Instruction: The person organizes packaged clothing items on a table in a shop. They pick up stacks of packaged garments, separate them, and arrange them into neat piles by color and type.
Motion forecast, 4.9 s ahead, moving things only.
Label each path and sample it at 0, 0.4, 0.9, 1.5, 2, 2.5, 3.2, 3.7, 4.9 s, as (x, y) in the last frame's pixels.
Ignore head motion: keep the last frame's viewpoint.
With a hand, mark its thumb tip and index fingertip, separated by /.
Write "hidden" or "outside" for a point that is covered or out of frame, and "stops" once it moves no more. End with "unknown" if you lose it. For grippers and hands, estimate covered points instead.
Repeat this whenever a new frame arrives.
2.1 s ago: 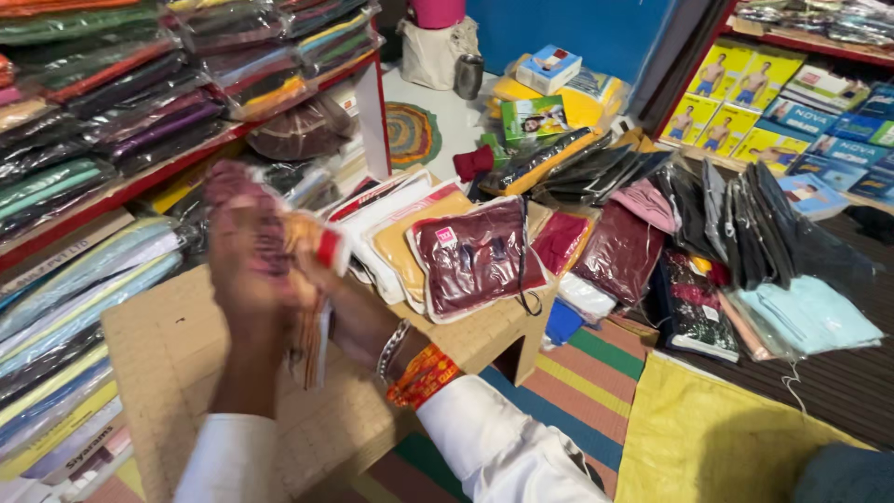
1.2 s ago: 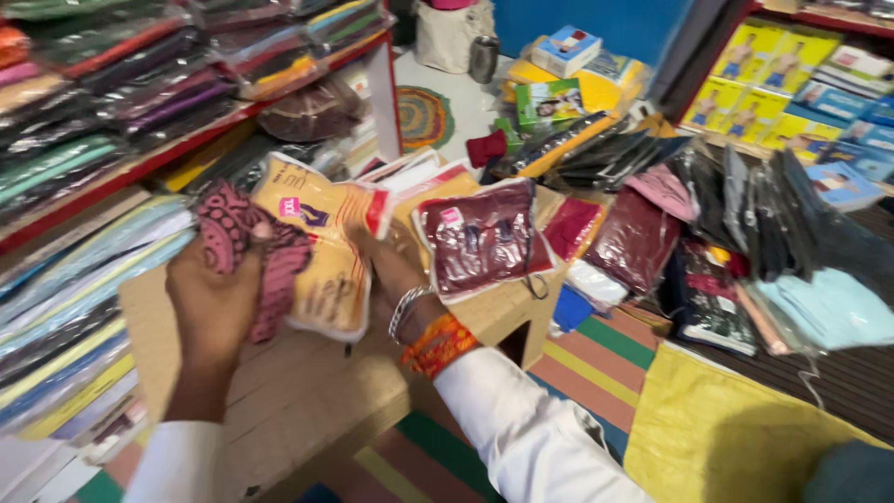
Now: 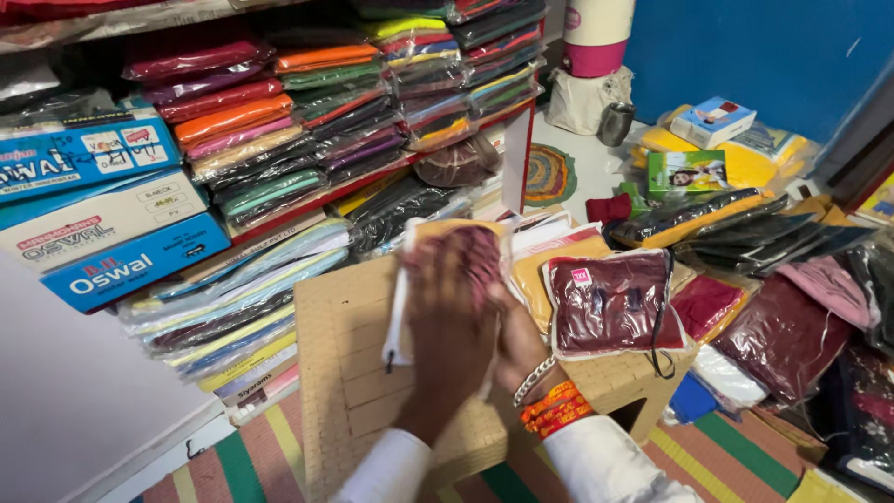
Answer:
pink patterned cloth: (458, 258) (366, 287) (386, 287) (422, 266) (286, 306) (229, 322) (371, 304) (397, 324) (402, 298)
tan garment packet with red wavy print: (450, 286) (438, 304) (452, 319) (457, 308) (424, 275) (384, 331) (354, 340) stops
left hand: (502, 295)/(461, 250) (370, 251)/(391, 243) (404, 248)/(405, 240) (453, 288)/(412, 240) (236, 254)/(280, 254) (171, 272)/(205, 274) (397, 318)/(373, 277) (412, 353)/(395, 306) (345, 242)/(401, 232)
right hand: (491, 277)/(452, 264) (480, 268)/(453, 261) (512, 257)/(465, 264) (492, 273)/(455, 268) (447, 261)/(450, 246) (406, 338)/(422, 320) (379, 394)/(403, 333) (389, 399)/(400, 346) (509, 284)/(524, 274)

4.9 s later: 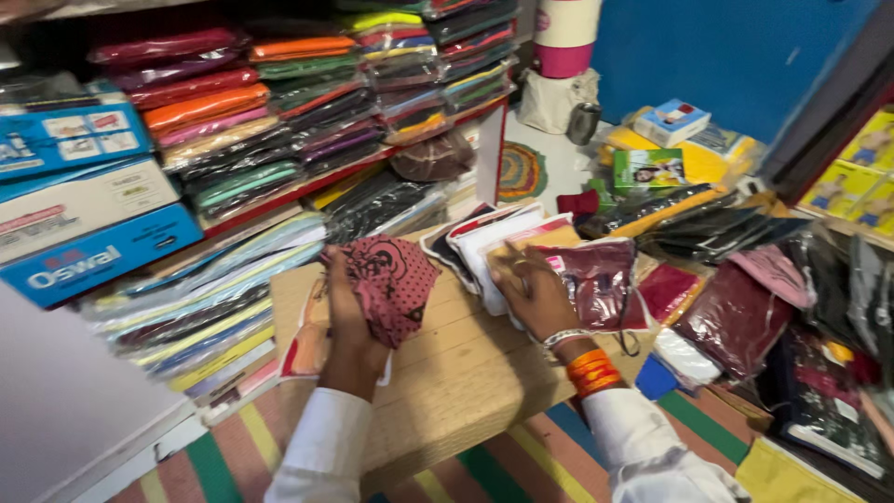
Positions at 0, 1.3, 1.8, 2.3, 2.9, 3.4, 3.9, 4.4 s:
pink patterned cloth: (386, 284) (492, 267) (462, 271) (420, 226) (396, 257) (412, 269) (423, 276) (437, 280)
maroon garment packet: (594, 286) (591, 235) (594, 202) (464, 213) (496, 276) (467, 277) (461, 266) (456, 268)
left hand: (329, 229)/(383, 221) (545, 244)/(497, 208) (450, 208)/(457, 213) (473, 239)/(456, 219) (366, 234)/(383, 217) (506, 299)/(493, 250) (486, 271)/(455, 231) (492, 275)/(457, 232)
right hand: (487, 271)/(500, 262) (594, 255)/(594, 219) (637, 212)/(632, 189) (535, 248)/(524, 237) (559, 238)/(514, 234) (524, 241)/(480, 239) (493, 255)/(456, 244) (484, 266)/(451, 249)

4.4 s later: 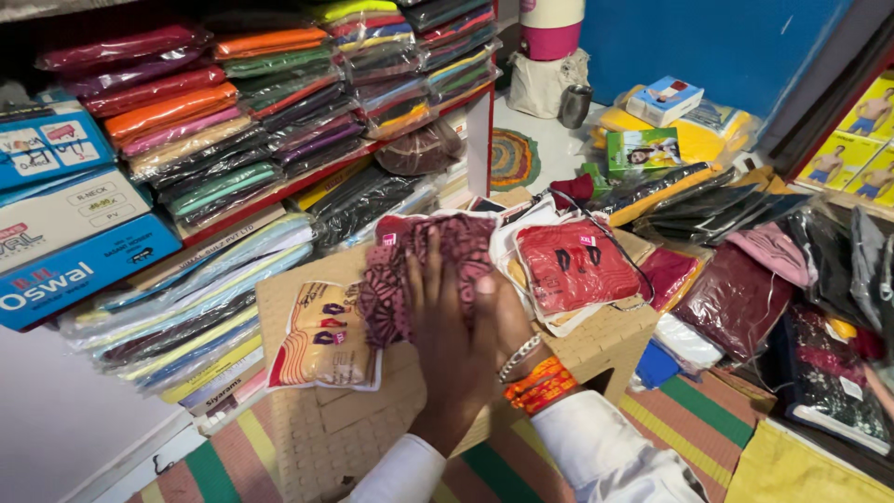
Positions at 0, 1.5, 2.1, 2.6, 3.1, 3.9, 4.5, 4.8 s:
pink patterned cloth: (419, 279) (358, 270) (356, 271) (358, 272) (359, 272) (357, 270) (322, 256) (397, 262)
maroon garment packet: (440, 265) (448, 287) (449, 287) (445, 288) (446, 287) (442, 289) (438, 281) (418, 270)
left hand: (476, 271)/(438, 228) (365, 228)/(370, 223) (367, 235)/(365, 226) (366, 232)/(366, 224) (367, 222)/(370, 224) (362, 224)/(364, 224) (309, 209)/(288, 193) (461, 256)/(415, 209)
right hand: (469, 262)/(434, 245) (498, 241)/(474, 240) (500, 241)/(475, 238) (497, 243)/(473, 241) (496, 241)/(475, 237) (491, 242)/(476, 244) (491, 243)/(458, 246) (467, 267)/(436, 254)

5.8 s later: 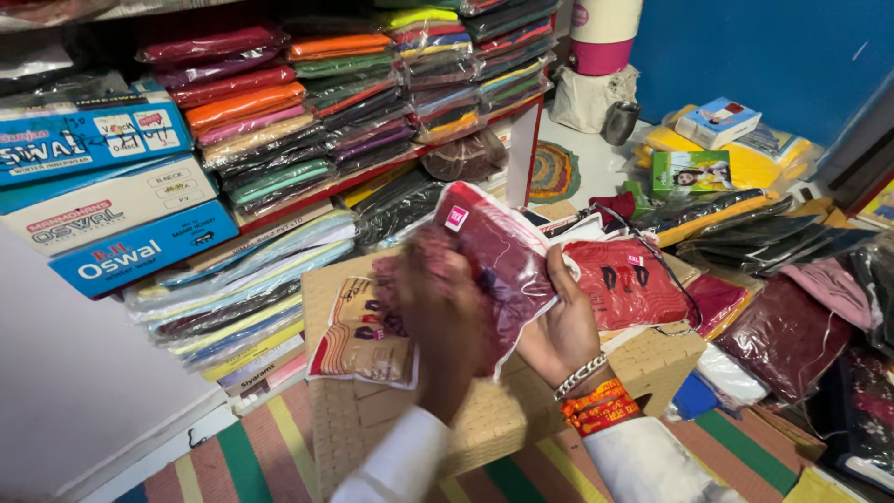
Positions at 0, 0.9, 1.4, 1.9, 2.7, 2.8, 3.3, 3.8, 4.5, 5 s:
pink patterned cloth: (419, 272) (393, 259) (432, 264) (476, 300) (414, 277) (415, 285) (413, 286) (406, 284) (379, 255) (419, 250)
maroon garment packet: (489, 277) (464, 224) (523, 271) (492, 278) (491, 297) (491, 295) (496, 295) (487, 294) (485, 289) (468, 318)
left hand: (453, 253)/(434, 233) (439, 240)/(421, 214) (445, 245)/(448, 238) (570, 319)/(529, 253) (406, 220)/(406, 220) (407, 224)/(428, 233) (465, 288)/(448, 241) (455, 286)/(440, 245) (390, 211)/(375, 193) (457, 225)/(410, 190)
right hand: (557, 245)/(497, 236) (557, 246)/(525, 255) (588, 249)/(549, 238) (562, 277)/(518, 251) (561, 253)/(521, 248) (569, 250)/(529, 244) (512, 282)/(509, 252) (496, 299)/(501, 263) (549, 251)/(508, 250) (521, 268)/(478, 261)

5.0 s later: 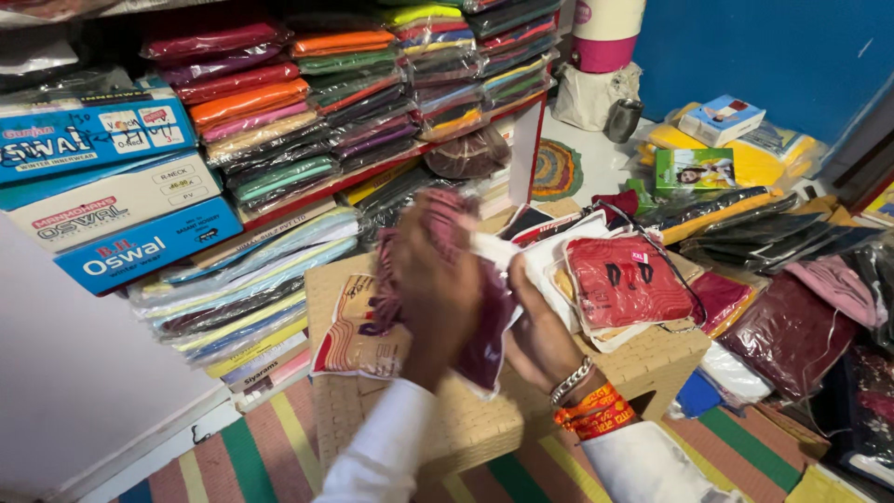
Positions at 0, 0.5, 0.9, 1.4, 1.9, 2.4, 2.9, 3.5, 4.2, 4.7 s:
pink patterned cloth: (426, 245) (423, 239) (376, 260) (447, 268) (514, 280) (465, 336) stops
maroon garment packet: (472, 314) (472, 320) (456, 315) (489, 270) (615, 215) (460, 257) (353, 266) (348, 320) (373, 285) (360, 320)
left hand: (462, 221)/(415, 186) (442, 219)/(413, 210) (380, 200)/(385, 211) (512, 298)/(487, 245) (550, 309)/(491, 241) (441, 244)/(436, 229) (321, 258)/(287, 230) (354, 330)/(319, 286) (353, 270)/(329, 243) (347, 315)/(339, 292)
right hand: (525, 265)/(482, 257) (519, 260)/(466, 263) (530, 254)/(489, 255) (566, 234)/(516, 226) (703, 230)/(657, 197) (525, 247)/(503, 233) (401, 306)/(421, 288) (381, 334)/(388, 329) (426, 272)/(402, 267) (402, 335)/(412, 295)

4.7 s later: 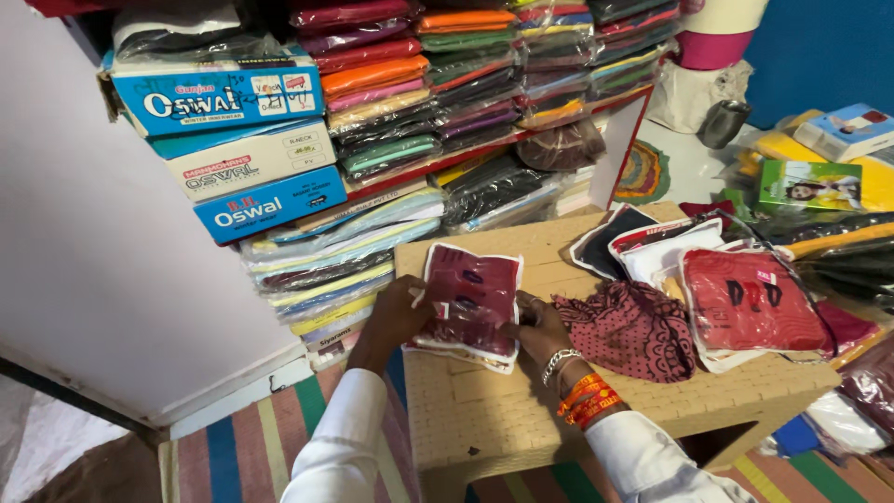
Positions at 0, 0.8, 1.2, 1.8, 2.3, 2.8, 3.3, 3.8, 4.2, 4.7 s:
pink patterned cloth: (626, 330) (626, 330) (676, 323) (734, 306) (671, 273) (635, 258) (484, 239) (571, 310) (578, 380) (578, 380)
maroon garment packet: (469, 302) (480, 292) (489, 303) stops
red garment packet: (751, 302) (751, 302) (751, 302) (773, 297) (774, 253) (677, 289) (631, 289) (657, 279) (654, 302) (643, 309)
left hand: (449, 295)/(441, 271) (485, 292)/(467, 246) (549, 265)/(525, 217) (643, 277)/(638, 273) (550, 195)/(598, 184) (600, 241)/(593, 243) (442, 191)/(463, 178) (561, 234)/(557, 237) (624, 257)/(618, 249) (649, 276)/(646, 260)
right hand: (493, 322)/(504, 284) (462, 342)/(482, 286) (532, 324)/(542, 282) (681, 338)/(729, 275) (775, 240)/(786, 248) (713, 243)/(662, 234) (673, 256)/(627, 247) (686, 247)/(643, 236) (687, 268)/(656, 246) (671, 258)/(661, 240)

